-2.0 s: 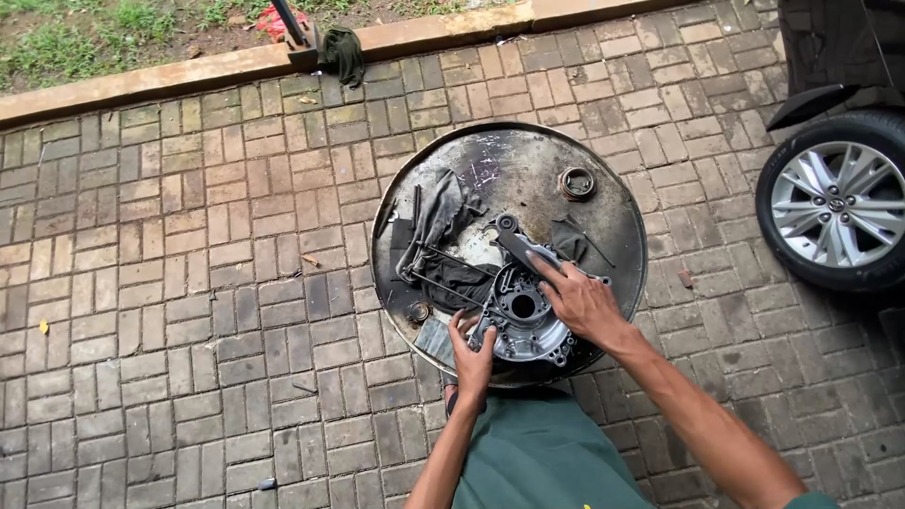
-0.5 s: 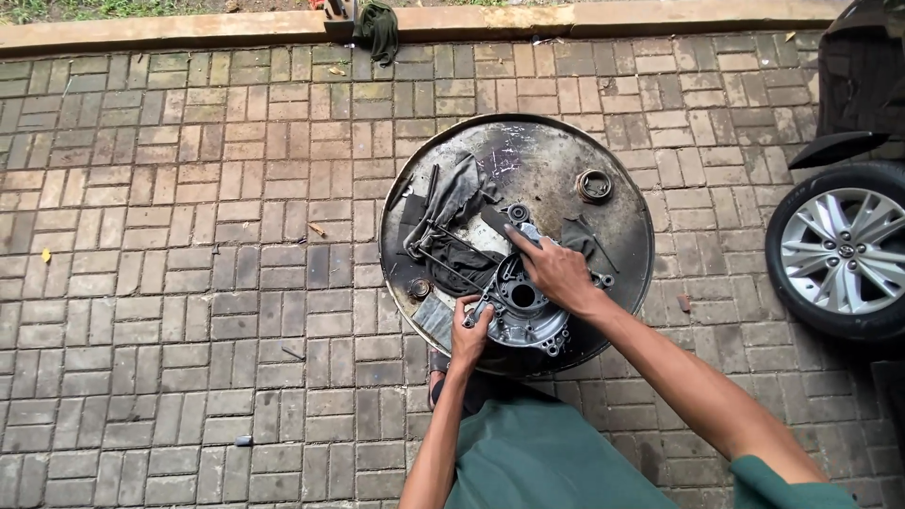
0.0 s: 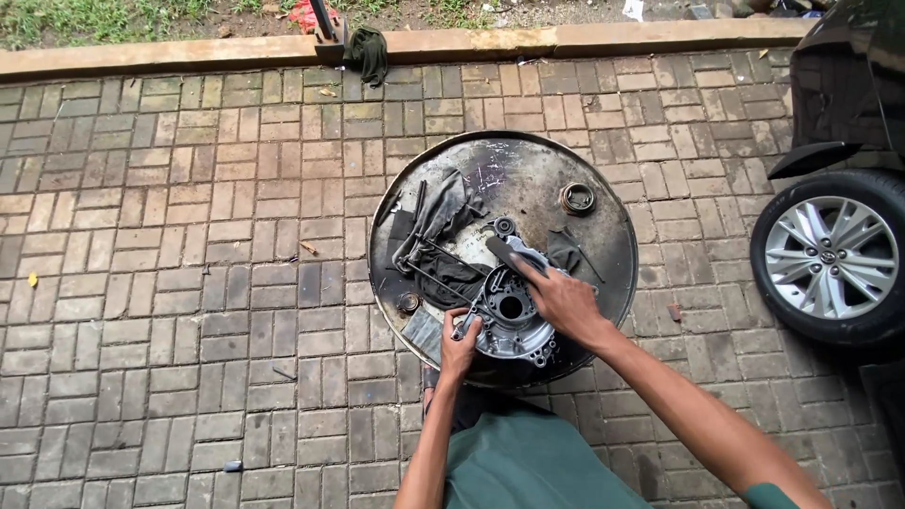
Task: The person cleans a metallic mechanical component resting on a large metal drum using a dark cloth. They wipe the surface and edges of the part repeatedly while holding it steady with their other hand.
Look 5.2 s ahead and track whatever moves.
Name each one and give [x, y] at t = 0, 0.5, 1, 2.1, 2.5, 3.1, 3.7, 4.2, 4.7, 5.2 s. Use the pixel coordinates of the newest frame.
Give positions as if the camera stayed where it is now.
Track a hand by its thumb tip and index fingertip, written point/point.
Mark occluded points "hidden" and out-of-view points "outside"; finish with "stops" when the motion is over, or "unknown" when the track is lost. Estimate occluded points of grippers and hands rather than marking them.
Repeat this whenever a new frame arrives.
flat dark abrasive strip: [515, 262] [503, 305] [533, 314] [500, 233] [527, 263] [525, 265] [521, 280] [511, 254] [528, 264] [519, 262]
left hand: [478, 319]/[465, 309] [478, 317]/[467, 308] [473, 326]/[442, 316] [464, 311]/[477, 297] [473, 313]/[493, 292] [474, 317]/[496, 306] stops
right hand: [529, 288]/[513, 262] [519, 325]/[506, 299] [541, 347]/[545, 320] [512, 265]/[499, 229] [544, 301]/[535, 264] [537, 296]/[528, 268] [535, 313]/[519, 278] [524, 283]/[514, 253] [540, 297]/[531, 265] [531, 290]/[520, 262]

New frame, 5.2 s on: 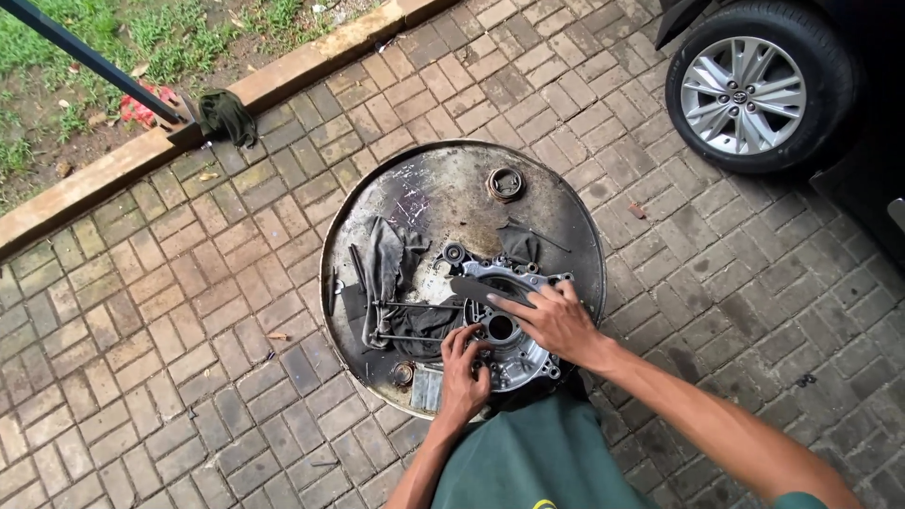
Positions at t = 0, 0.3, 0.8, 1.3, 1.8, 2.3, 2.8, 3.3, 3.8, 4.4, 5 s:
flat dark abrasive strip: [489, 296] [473, 288] [482, 291] [492, 295] [480, 287] [449, 275] [475, 284] [490, 292] [461, 295] [457, 278] [476, 287]
right hand: [515, 315]/[490, 296] [504, 304]/[474, 286] [512, 313]/[484, 293] [519, 319]/[495, 297] [509, 309]/[482, 288] [481, 291]/[451, 272] [503, 304]/[476, 281] [519, 320]/[496, 295] [490, 313]/[460, 292] [486, 297]/[459, 275] [502, 314]/[482, 283]

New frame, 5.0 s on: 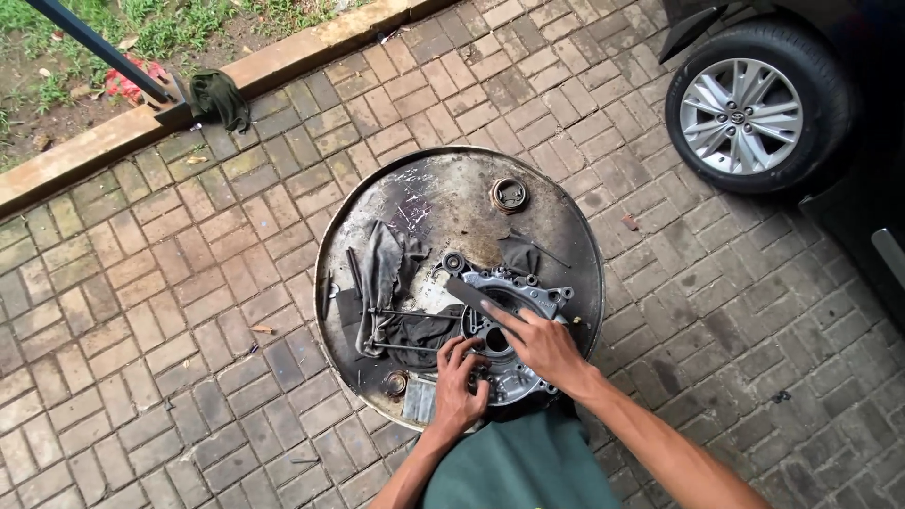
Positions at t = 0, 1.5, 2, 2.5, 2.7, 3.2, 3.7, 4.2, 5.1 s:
flat dark abrasive strip: [479, 303] [448, 277] [475, 296] [485, 299] [463, 289] [487, 296] [474, 296] [447, 284] [493, 308]
right hand: [504, 331]/[486, 300] [473, 303]/[454, 269] [502, 324]/[484, 291] [515, 329]/[495, 295] [495, 317]/[471, 285] [515, 324]/[491, 299] [501, 323]/[479, 292] [483, 306]/[451, 280] [526, 338]/[501, 305]

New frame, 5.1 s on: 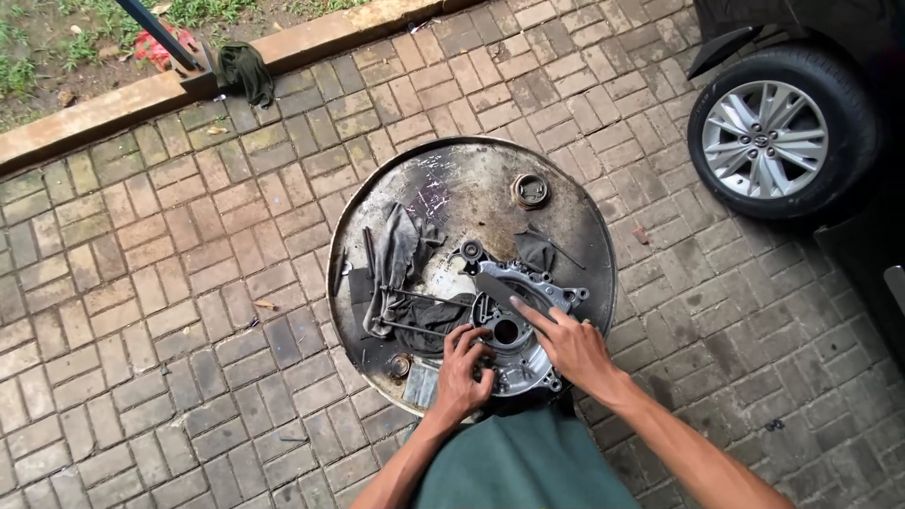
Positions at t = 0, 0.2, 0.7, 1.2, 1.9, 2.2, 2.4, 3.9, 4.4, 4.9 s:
flat dark abrasive strip: [508, 298] [489, 288] [515, 301] [461, 280] [454, 259] [492, 294] [497, 294] [459, 265] [488, 288] [505, 296]
left hand: [486, 369]/[491, 358] [485, 370]/[494, 361] [486, 369]/[492, 360] [497, 376]/[502, 350] [542, 393]/[544, 353] [542, 391]/[540, 352] [540, 391]/[542, 358] [544, 393]/[540, 366] stops
right hand: [537, 332]/[516, 296] [518, 321]/[493, 292] [543, 335]/[525, 299] [493, 304]/[465, 273] [480, 286]/[461, 251] [520, 323]/[501, 290] [528, 324]/[508, 291] [483, 292]/[458, 267] [518, 319]/[493, 290] [532, 329]/[508, 299]

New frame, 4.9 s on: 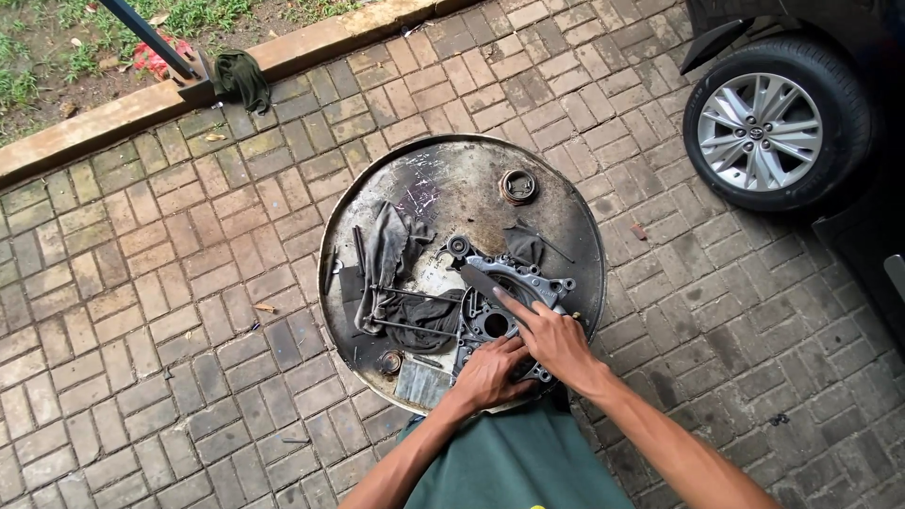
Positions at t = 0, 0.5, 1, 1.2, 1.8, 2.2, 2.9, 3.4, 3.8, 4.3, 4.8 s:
flat dark abrasive strip: [491, 291] [473, 278] [453, 261] [477, 281] [464, 270] [460, 268] [446, 257] [464, 281] [486, 288] [470, 292] [532, 263]
right hand: [518, 323]/[494, 294] [501, 310]/[478, 281] [479, 290]/[457, 264] [506, 313]/[483, 283] [491, 299]/[473, 261] [484, 297]/[468, 260] [469, 287]/[449, 258] [489, 310]/[467, 281] [516, 320]/[492, 292] [502, 314]/[473, 289] [558, 275]/[550, 301]

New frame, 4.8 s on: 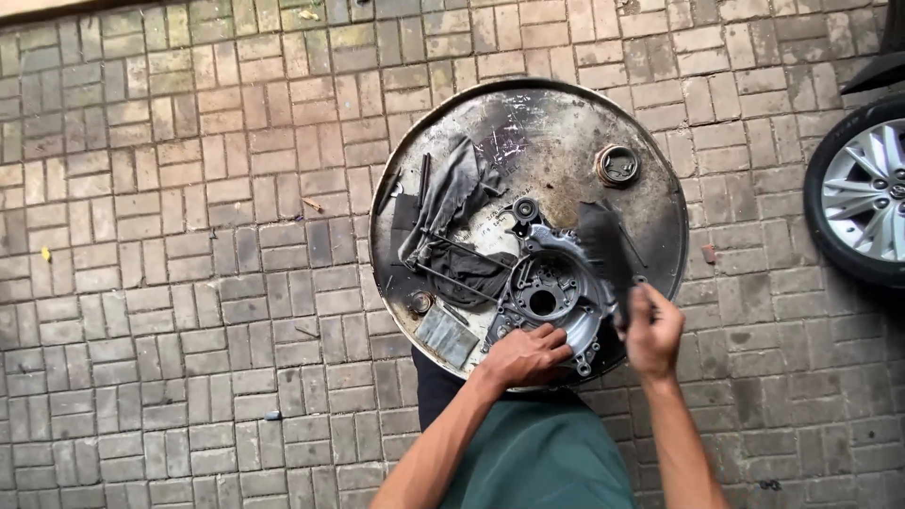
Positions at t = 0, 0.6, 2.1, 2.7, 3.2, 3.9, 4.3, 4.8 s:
flat dark abrasive strip: [611, 262] [541, 264] [527, 266] [539, 257] [572, 281] [572, 280] [524, 254] [561, 278]
left hand: [561, 375]/[560, 355] [573, 368]/[556, 355] [555, 338]/[540, 352] [559, 340]/[543, 350] stops
right hand: [636, 286]/[614, 309] [561, 289]/[561, 296] [543, 284]/[559, 304] [556, 283]/[565, 299] [596, 314]/[597, 330] [595, 315]/[597, 317] [540, 283]/[552, 294] [584, 305]/[604, 325]

